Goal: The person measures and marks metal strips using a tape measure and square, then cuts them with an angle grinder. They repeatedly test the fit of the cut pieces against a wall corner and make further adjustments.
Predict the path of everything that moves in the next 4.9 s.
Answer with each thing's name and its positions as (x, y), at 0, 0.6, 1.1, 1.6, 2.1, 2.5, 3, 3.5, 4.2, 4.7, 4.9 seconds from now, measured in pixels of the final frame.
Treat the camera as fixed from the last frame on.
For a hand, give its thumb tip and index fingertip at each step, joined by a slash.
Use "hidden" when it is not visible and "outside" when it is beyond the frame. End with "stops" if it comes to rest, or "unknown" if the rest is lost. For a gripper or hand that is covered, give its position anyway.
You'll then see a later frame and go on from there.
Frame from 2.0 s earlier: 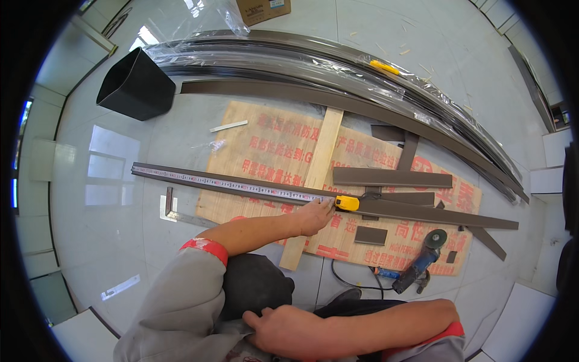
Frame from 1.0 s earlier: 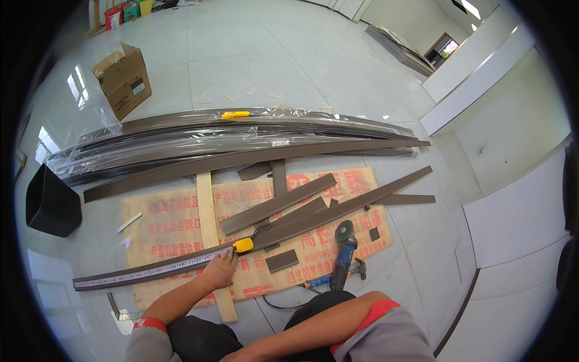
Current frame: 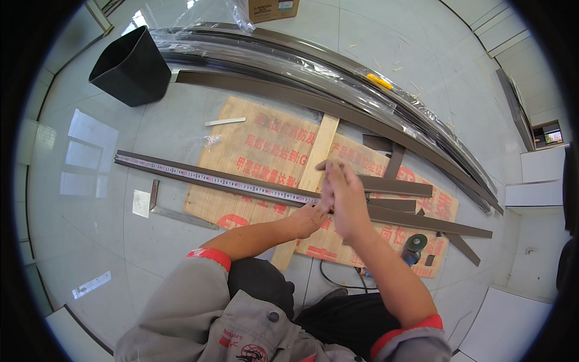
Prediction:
yellow tape measure: (345, 205) (349, 205) (348, 205) (348, 205) (348, 205) (342, 205) (335, 205) (242, 219) (188, 280) stops
yellow-green pencil: hidden (318, 188) (316, 188) (316, 188) (316, 187) (332, 182) (336, 189) (253, 196) (321, 198) (375, 243) (374, 232)
steel try square: (172, 214) (172, 214) (172, 214) (172, 214) (172, 214) (172, 214) (172, 214) (172, 214) (172, 214) (183, 233) (192, 232)
left hand: (314, 227)/(326, 212) (318, 224)/(328, 213) (316, 224)/(326, 214) (317, 223)/(326, 213) (316, 224)/(325, 213) (315, 222)/(325, 210) (297, 216)/(293, 206) (226, 195)/(237, 195) (197, 279)/(197, 270) (178, 232)/(178, 225) (185, 239)/(182, 235)
right hand: (331, 163)/(319, 174) (313, 189)/(312, 191) (313, 190)/(313, 192) (311, 190)/(311, 192) (311, 190)/(311, 191) (331, 198)/(330, 190) (339, 211)/(335, 195) (250, 222)/(248, 203) (322, 218)/(322, 209) (373, 247)/(373, 242) (368, 242)/(367, 236)

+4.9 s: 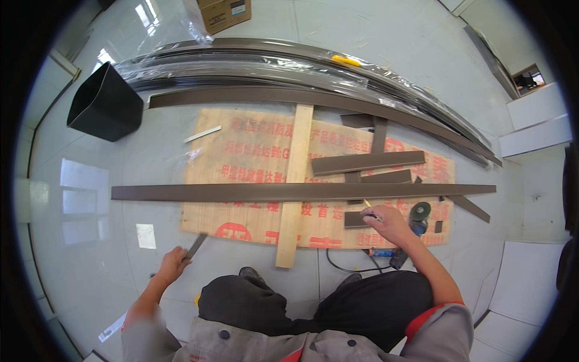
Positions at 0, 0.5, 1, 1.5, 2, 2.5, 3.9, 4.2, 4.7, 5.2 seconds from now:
yellow-green pencil: (370, 208) (372, 218) (362, 216) (358, 219) (355, 220) (354, 216) (304, 183) (301, 187) (299, 191) (300, 207)
steel try square: (190, 252) (280, 185) (283, 178) (287, 175) stops
left hand: (188, 262)/(184, 259) (279, 177)/(268, 168) (274, 215)/(281, 203) (275, 209)/(283, 201) (276, 211)/(284, 201) (275, 210)/(287, 194) stops
right hand: (366, 219)/(364, 214) (365, 226)/(362, 220) (355, 224)/(351, 219) (351, 226)/(347, 222) (349, 228)/(346, 224) (349, 226)/(344, 212) (303, 184)/(303, 176) (298, 185)/(299, 182) (295, 190)/(298, 186) (296, 211)/(301, 209)

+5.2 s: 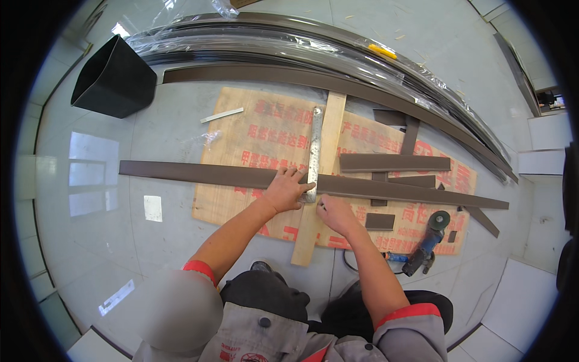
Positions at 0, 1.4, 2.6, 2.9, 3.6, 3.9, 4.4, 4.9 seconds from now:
yellow-green pencil: (322, 204) hidden hidden hidden (268, 317) hidden hidden hidden
steel try square: (313, 165) (247, 223) stops
long brown metal strip: (323, 184) (315, 178) (322, 176) (342, 178) (330, 175) (327, 172) (346, 173) (327, 169)
left hand: (297, 203)/(313, 186) (258, 189)/(270, 166) (249, 181)/(264, 166) (247, 174)/(260, 157) (267, 184)/(279, 156) (275, 195)/(288, 168) (289, 198)/(302, 175) (301, 201)/(314, 180)
right hand: (318, 207)/(323, 206) outside outside (277, 348)/(270, 339) (281, 327)/(280, 319) (287, 350)/(281, 344) (275, 349)/(272, 339) outside

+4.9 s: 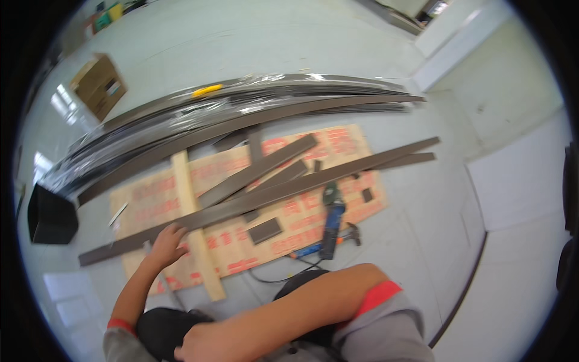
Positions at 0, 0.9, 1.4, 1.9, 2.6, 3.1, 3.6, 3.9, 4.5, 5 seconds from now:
medium-length brown metal strip: (398, 163) (398, 163) (398, 163) (401, 160) (409, 162) (340, 158) (322, 164) (324, 163) (196, 216) (147, 236)
short brown metal strip: (258, 169) (259, 170) (272, 148) stops
left hand: (186, 251)/(185, 230) (167, 278)/(160, 261) (179, 261)/(178, 244) (155, 268)/(150, 250) (149, 295)/(142, 281) (176, 262)/(175, 248) (183, 285)/(179, 273) (178, 291)/(173, 283) (180, 251)/(178, 233) (108, 261)/(110, 260)
right hand: outside (251, 181)/(251, 179) (360, 169)/(360, 168) (363, 169)/(361, 173) (387, 181)/(384, 184) (291, 202)/(294, 201) (290, 195)/(286, 188) (289, 193)/(287, 190) (155, 246)/(152, 243) (227, 242)/(216, 239)

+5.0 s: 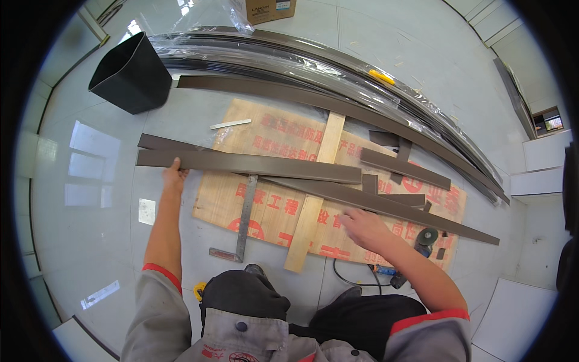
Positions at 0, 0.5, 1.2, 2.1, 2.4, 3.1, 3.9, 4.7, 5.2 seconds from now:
yellow tape measure: (199, 291) (199, 291) (199, 291) (199, 291) (199, 291) (199, 291) hidden hidden (232, 255)
medium-length brown metal strip: (249, 165) (229, 157) (243, 160) (232, 156) (241, 152) (277, 136) (276, 122) stops
left hand: (178, 157)/(181, 158) (173, 144)/(175, 145) (178, 143)/(178, 148) (180, 145)/(179, 150) (182, 138)/(183, 145) (212, 124)/(216, 128) (263, 165)/(256, 159) (209, 273)/(194, 260) (239, 268)/(225, 242)
right hand: (349, 231)/(342, 222) (391, 260)/(392, 250) (389, 256)/(391, 249) (386, 252)/(387, 244) (385, 254)/(387, 247) (383, 252)/(385, 245) (419, 258)/(419, 256) (399, 237)/(398, 232) (275, 228)/(279, 214)

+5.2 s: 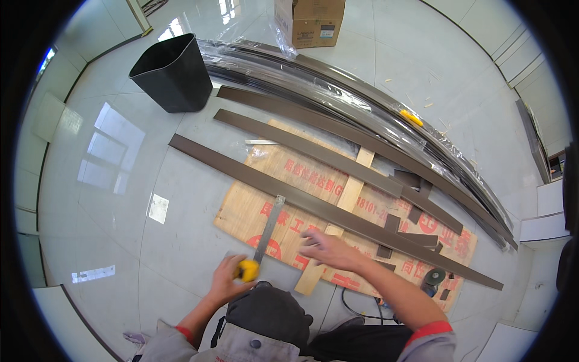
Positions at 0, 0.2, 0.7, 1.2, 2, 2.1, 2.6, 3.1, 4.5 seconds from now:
yellow tape measure: (248, 270) (293, 236) (304, 254) (407, 248) (369, 184) (380, 185) (409, 206) hidden (382, 360)
medium-length brown metal strip: (312, 150) (312, 150) (312, 150) (312, 150) (291, 147) (296, 149) (316, 155) (320, 159) (322, 153)
left hand: (254, 283)/(245, 256) (290, 248)/(280, 213) (298, 241)/(296, 242) (233, 133)/(246, 141) (292, 153)/(293, 163) (286, 152)/(289, 157) (285, 152)/(283, 154) (283, 152)/(282, 154) (286, 147)/(286, 150)
right hand: (300, 251)/(303, 239) (290, 234)/(290, 222) (297, 241)/(301, 230) (400, 236)/(402, 239) (360, 174)/(364, 177) (371, 174)/(374, 177) (402, 194)/(407, 199) unknown

